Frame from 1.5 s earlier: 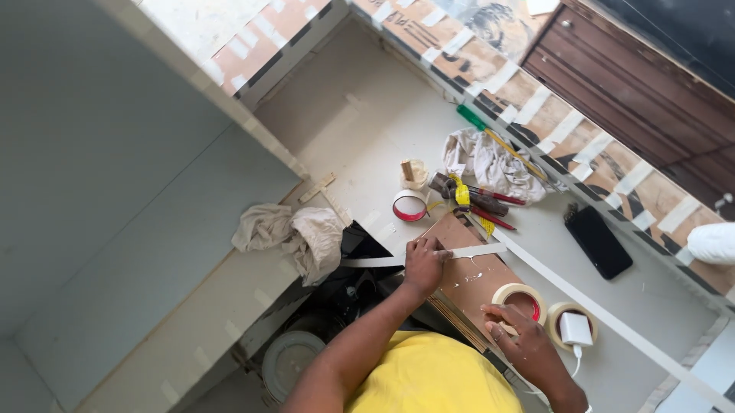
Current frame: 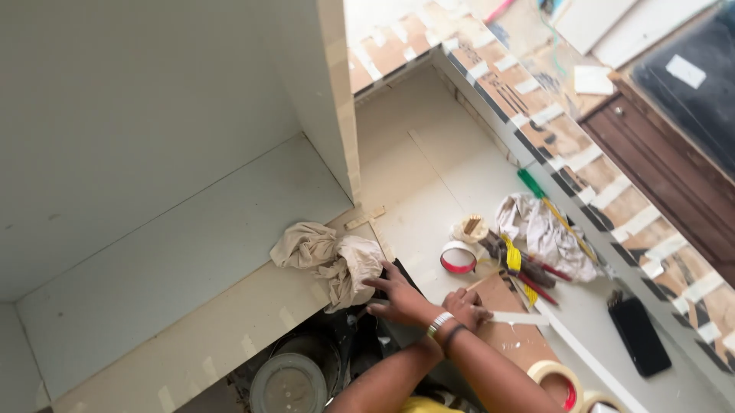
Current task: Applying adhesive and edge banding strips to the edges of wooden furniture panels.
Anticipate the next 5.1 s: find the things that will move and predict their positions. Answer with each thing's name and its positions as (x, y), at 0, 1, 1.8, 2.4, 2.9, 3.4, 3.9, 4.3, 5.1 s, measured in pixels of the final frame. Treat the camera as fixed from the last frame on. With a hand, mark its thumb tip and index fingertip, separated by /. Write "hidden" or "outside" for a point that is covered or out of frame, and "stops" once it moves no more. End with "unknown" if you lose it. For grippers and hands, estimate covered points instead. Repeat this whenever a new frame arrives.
crumpled beige rag: (331, 259) (279, 230) stops
white edge banding strip: (496, 317) (418, 309) (415, 311) (413, 308) stops
wooden-handled hammer: hidden hidden hidden hidden hidden hidden (595, 106) (681, 312) outside
right hand: (369, 312)/(364, 280) (560, 352)/(560, 341) (553, 355)/(552, 342) (583, 323)/(579, 308) (622, 310)/(618, 293) (557, 268)/(540, 243) (570, 129)/(659, 82) (639, 283)/(633, 269) outside

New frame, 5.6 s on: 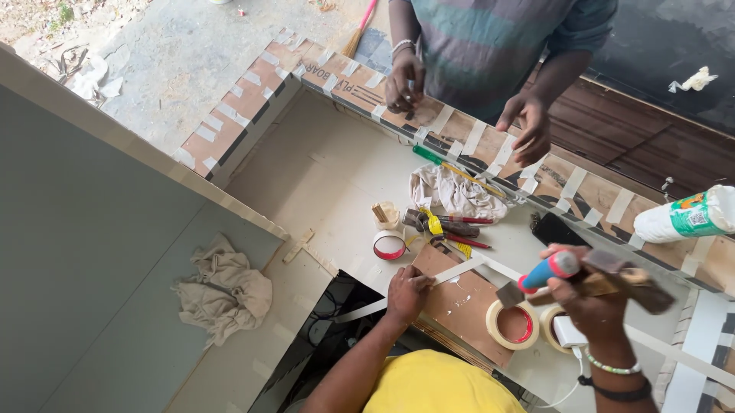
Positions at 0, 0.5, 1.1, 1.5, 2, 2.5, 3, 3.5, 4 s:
wooden-handled hammer: (609, 282) (532, 305) (505, 304) (521, 314) (523, 317) (511, 294) (500, 289) stops
chisel with blue and red handle: (537, 279) (497, 296) (490, 295) (513, 305) (515, 301) (508, 277) (495, 271) stops
right hand: (553, 278)/(563, 251) (504, 305)/(508, 282) (474, 301)/(482, 288) (488, 307)/(496, 299) (489, 305)/(498, 299) (485, 279)/(500, 272) (473, 274)/(489, 265) stops

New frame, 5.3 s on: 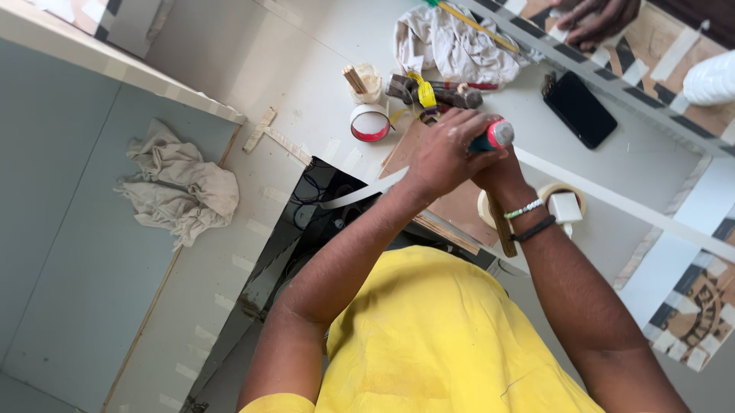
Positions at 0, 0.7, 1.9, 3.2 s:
wooden-handled hammer: (489, 189) (592, 191) (562, 164) (525, 140)
chisel with blue and red handle: (482, 139) (503, 151) (492, 144) (370, 108)
left hand: (505, 157)/(495, 121) (496, 156)/(487, 121) (488, 159)/(480, 122) (384, 121)/(374, 128)
right hand: (457, 150)/(471, 118) (574, 193)/(560, 162) (549, 180)/(560, 161) (537, 154)/(540, 139)

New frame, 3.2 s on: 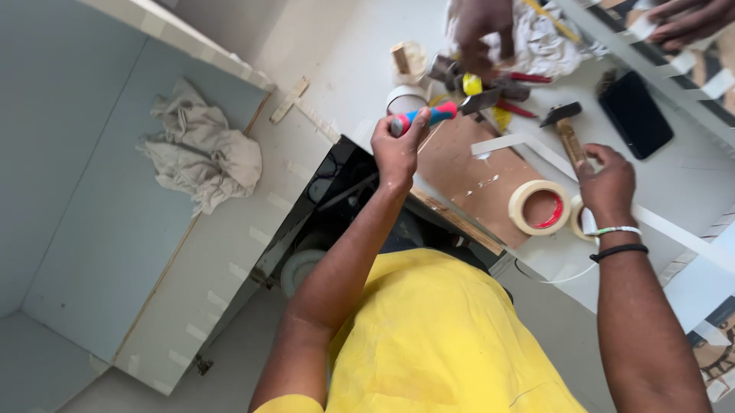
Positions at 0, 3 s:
chisel with blue and red handle: (439, 112) outside
left hand: (425, 111)/(412, 116) (321, 340)/(306, 325)
right hand: (579, 162)/(586, 147) (422, 292)/(401, 275)

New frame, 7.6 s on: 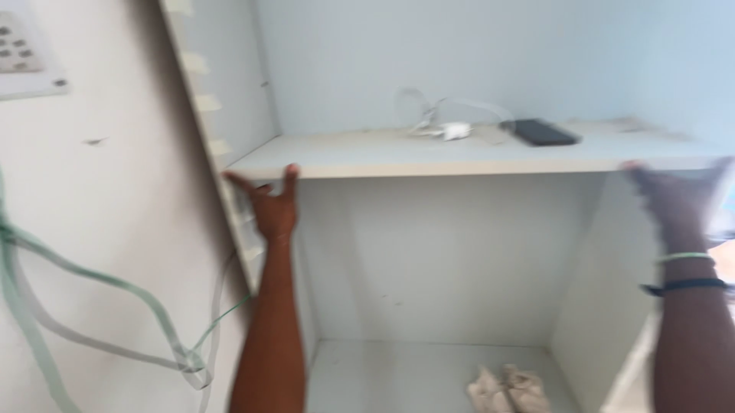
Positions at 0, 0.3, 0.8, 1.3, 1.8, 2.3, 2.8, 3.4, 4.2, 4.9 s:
white edge banding strip: (471, 168) (445, 158) (475, 319) outside outside outside outside hidden hidden hidden
left hand: (297, 167)/(221, 174) (293, 155)/(259, 179) (305, 310)/(312, 317) outside outside outside outside unknown
right hand: (639, 171)/(726, 160) (615, 159)/(717, 170) (680, 306)/(660, 292) outside outside outside unknown

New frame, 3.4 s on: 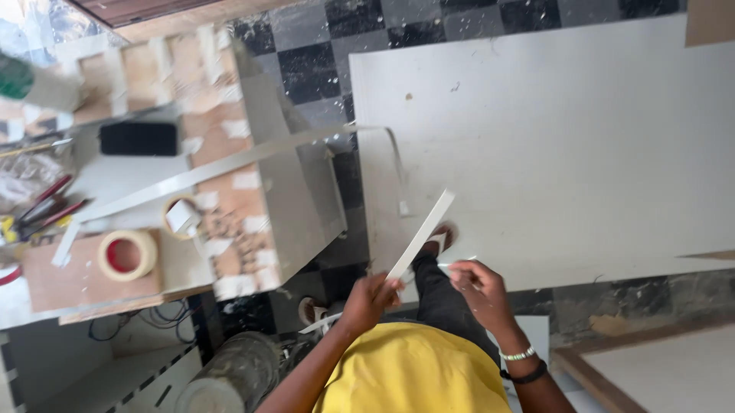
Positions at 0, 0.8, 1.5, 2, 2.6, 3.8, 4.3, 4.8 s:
white edge banding strip: (397, 271) (540, 11) outside outside outside outside outside outside
left hand: (397, 279)/(400, 289) (515, 25)/(507, 30) outside outside outside outside outside outside
right hand: (459, 272)/(455, 267) outside outside outside outside outside outside outside

